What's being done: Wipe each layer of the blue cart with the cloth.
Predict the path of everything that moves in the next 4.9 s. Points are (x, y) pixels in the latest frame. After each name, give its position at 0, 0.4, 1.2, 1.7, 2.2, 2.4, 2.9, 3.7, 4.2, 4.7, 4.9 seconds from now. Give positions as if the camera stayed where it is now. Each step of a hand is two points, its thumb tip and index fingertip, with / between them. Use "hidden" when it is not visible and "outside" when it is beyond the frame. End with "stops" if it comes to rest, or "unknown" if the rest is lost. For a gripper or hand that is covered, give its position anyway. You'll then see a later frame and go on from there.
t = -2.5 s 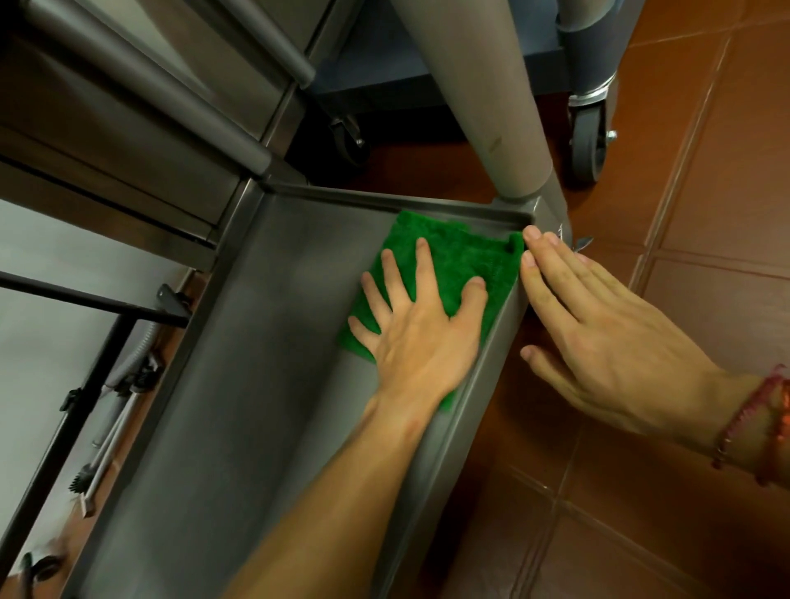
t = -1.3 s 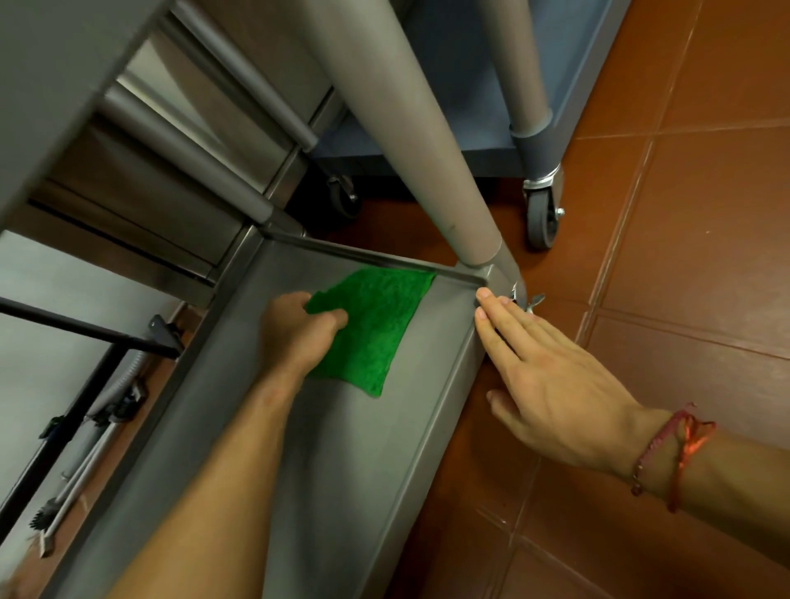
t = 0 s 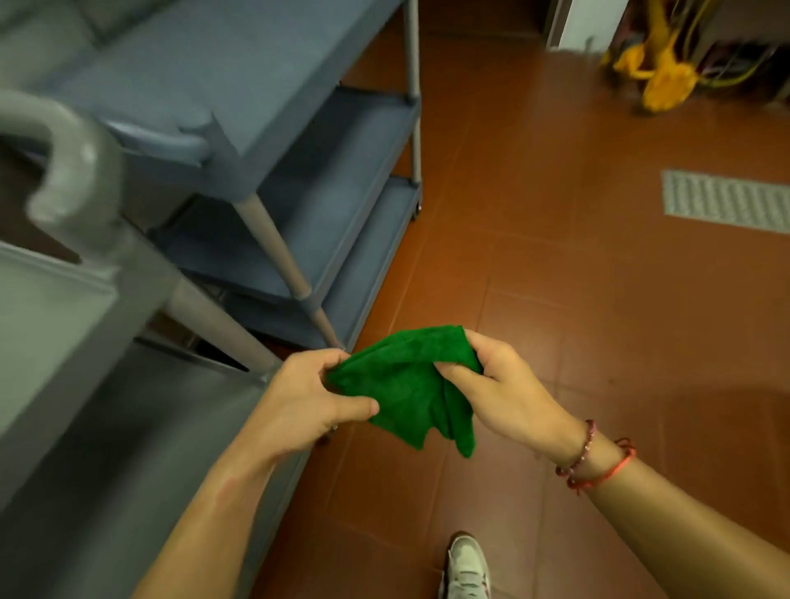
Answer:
green cloth: (411, 383) (437, 125) outside outside outside outside outside (217, 77) (210, 103) (159, 107) (197, 100)
left hand: (377, 407)/(372, 386) (284, 127)/(300, 55) outside outside outside outside outside (137, 92)/(128, 98) (146, 95)/(121, 114) (152, 102)/(134, 125) (158, 103)/(146, 127)
right hand: (439, 358)/(422, 348) (554, 21)/outside outside outside outside outside outside (213, 56)/(188, 51) (230, 125)/(190, 140) (168, 129)/(129, 137) (222, 120)/(182, 136)

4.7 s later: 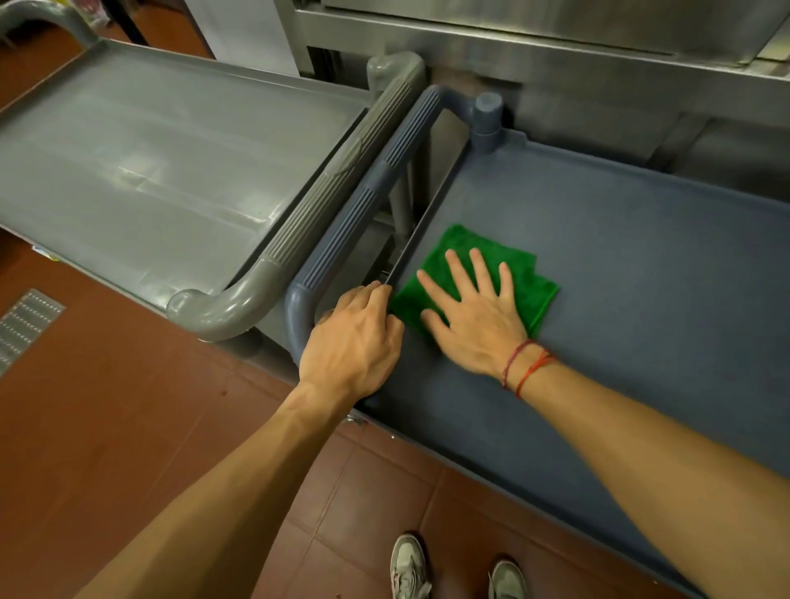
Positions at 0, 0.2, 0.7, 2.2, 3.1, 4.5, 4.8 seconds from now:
green cloth: (473, 288) (460, 339) (464, 275) (444, 275) (473, 269) (574, 174) (548, 242)
left hand: (391, 312)/(387, 291) (391, 318)/(387, 302) (393, 318)/(386, 302) (390, 312)/(385, 287) (418, 244)/(407, 253) (421, 246)/(406, 245) (423, 247)/(406, 246)
right hand: (425, 310)/(422, 271) (411, 379)/(394, 334) (426, 296)/(428, 251) (429, 289)/(445, 285) (455, 281)/(475, 280) (553, 183)/(569, 178) (535, 243)/(547, 259)

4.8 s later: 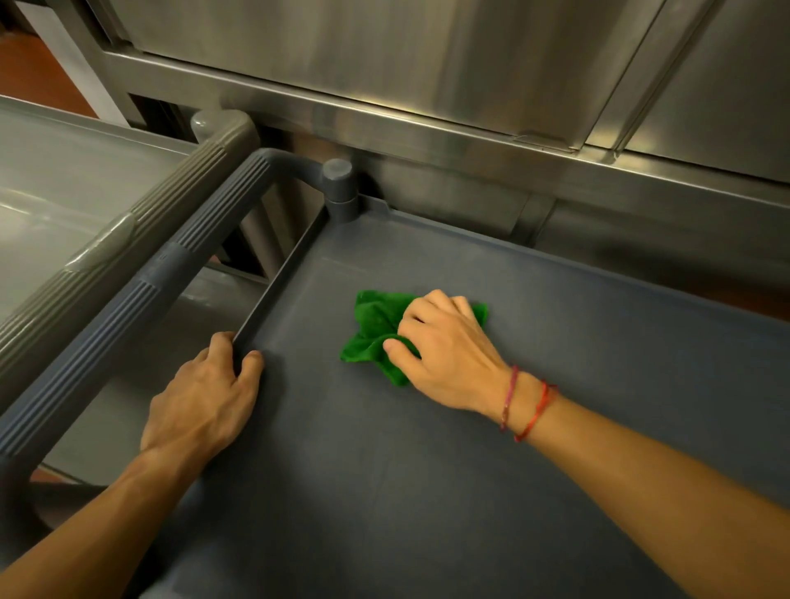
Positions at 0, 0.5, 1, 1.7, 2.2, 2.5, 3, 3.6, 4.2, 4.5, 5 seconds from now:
green cloth: (407, 331) (419, 375) (458, 286) (461, 281) (417, 378) (416, 395) (385, 507) (430, 437) (418, 511) (448, 468) (449, 559)
left hand: (256, 345)/(242, 340) (259, 348)/(244, 349) (257, 350)/(240, 361) (259, 351)/(242, 364) (254, 351)/(236, 360) (258, 353)/(235, 330) (272, 367)/(242, 305) (284, 575)/(298, 484) (290, 553)/(298, 476) stops
right hand: (389, 337)/(411, 349) (376, 388)/(381, 324) (409, 294)/(426, 252) (425, 295)/(433, 261) (373, 397)/(398, 390) (379, 421)/(394, 393) (317, 544)/(359, 529) (371, 442)/(409, 429) (372, 524)/(409, 509) (388, 472)/(427, 472) (409, 568)/(441, 549)

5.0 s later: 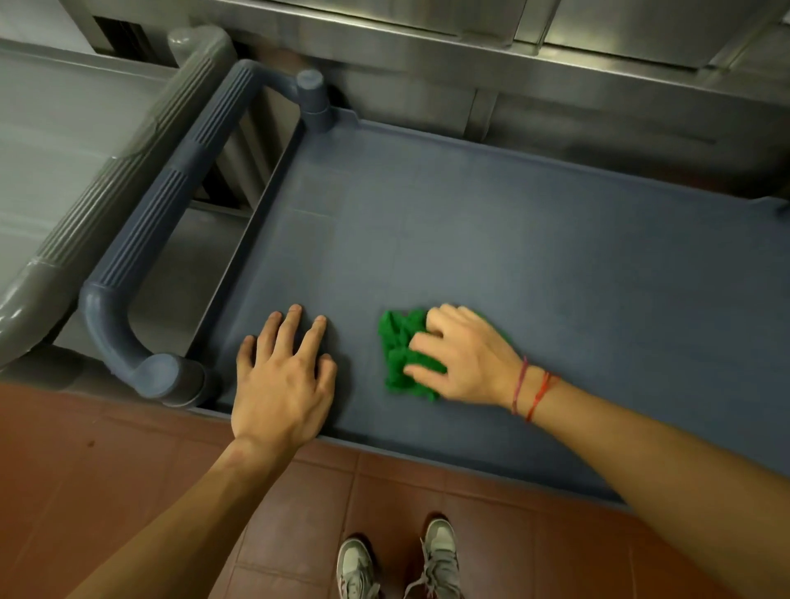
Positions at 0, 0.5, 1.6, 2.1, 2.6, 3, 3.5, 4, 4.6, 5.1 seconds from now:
green cloth: (432, 353) (453, 341) (504, 333) (514, 206) (491, 242) (503, 168) (511, 239) (540, 207) (549, 184) (529, 323)
left hand: (322, 357)/(315, 323) (328, 357)/(316, 322) (442, 298)/(433, 273) (450, 299)/(436, 265) (448, 299)/(435, 266) (448, 297)/(434, 263) (445, 300)/(430, 269) (449, 299)/(431, 267) stops
right hand: (405, 360)/(426, 351) (414, 360)/(435, 356) (478, 350)/(493, 340) (488, 210)/(501, 207) (470, 250)/(478, 245) (479, 169)/(490, 161) (495, 243)/(504, 240) (517, 211)/(523, 215) (548, 189)/(539, 174) (506, 346)/(514, 334)

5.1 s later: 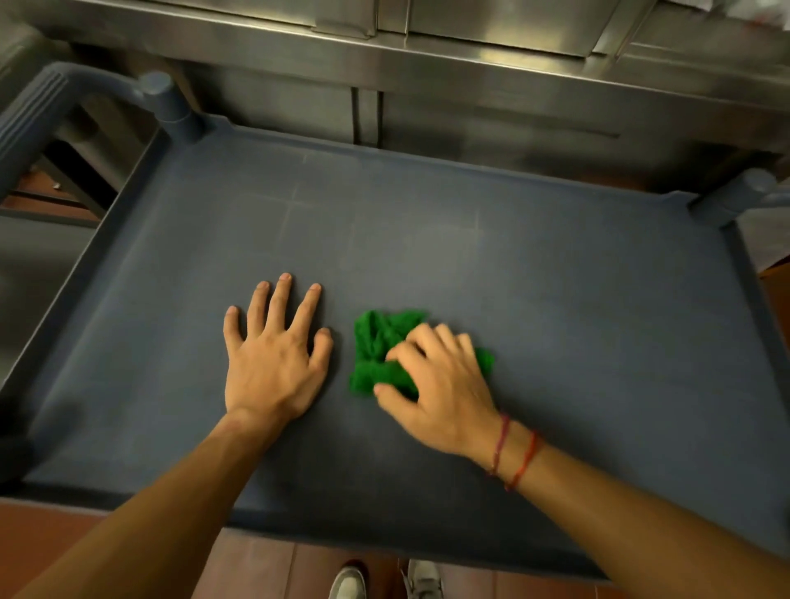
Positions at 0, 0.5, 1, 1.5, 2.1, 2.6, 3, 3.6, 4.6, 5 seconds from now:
green cloth: (411, 353) (419, 311) (382, 476) (413, 409) (458, 359) (473, 498) (492, 396) (505, 398) (487, 286) (497, 192)
left hand: (323, 328)/(311, 287) (320, 328)/(310, 286) (319, 330)/(311, 287) (320, 330)/(311, 289) (321, 329)/(311, 287) (324, 329)/(313, 290) (425, 325)/(419, 292) (426, 322)/(419, 287) stops
right hand: (382, 384)/(397, 365) (394, 319)/(408, 307) (359, 497)/(371, 481) (384, 433)/(394, 412) (440, 368)/(447, 352) (464, 527)/(457, 503) (493, 410)/(479, 391) (493, 417)/(493, 400) (477, 296)/(471, 281) (496, 193)/(487, 172)

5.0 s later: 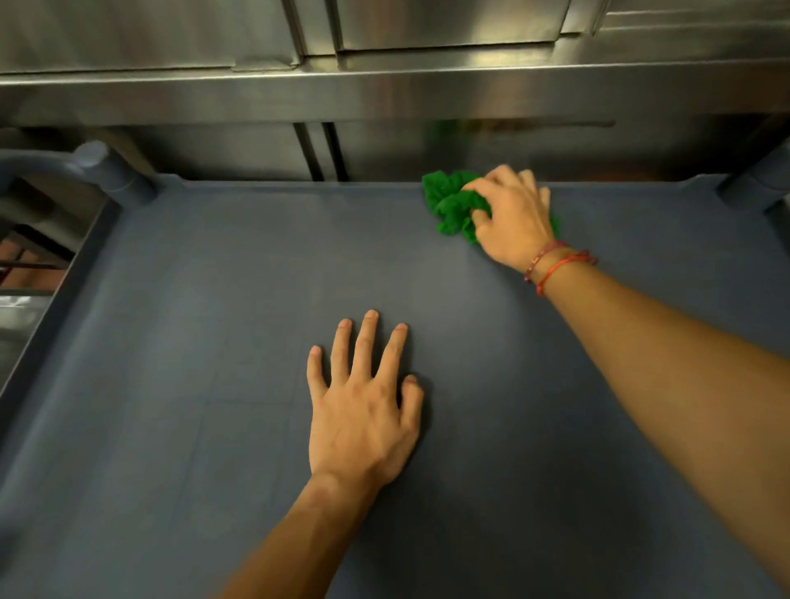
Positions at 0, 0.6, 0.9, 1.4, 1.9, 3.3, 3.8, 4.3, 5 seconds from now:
green cloth: (479, 209) (492, 344) (511, 226) (516, 355) (525, 557) (613, 408) (643, 582) (589, 310) (561, 237)
left hand: (406, 377)/(395, 330) (407, 378)/(392, 330) (408, 377)/(393, 328) (408, 377)/(393, 329) (402, 378)/(393, 329) (649, 436)/(626, 402) outside/(666, 587) (627, 331)/(596, 299) (586, 248)/(557, 222)
right hand: (478, 210)/(464, 187) (499, 366)/(477, 347) (501, 231)/(495, 207) (488, 396)/(494, 364) outside/(508, 564) (783, 580)/outside (787, 576)/outside (781, 572)/outside (781, 570)/outside

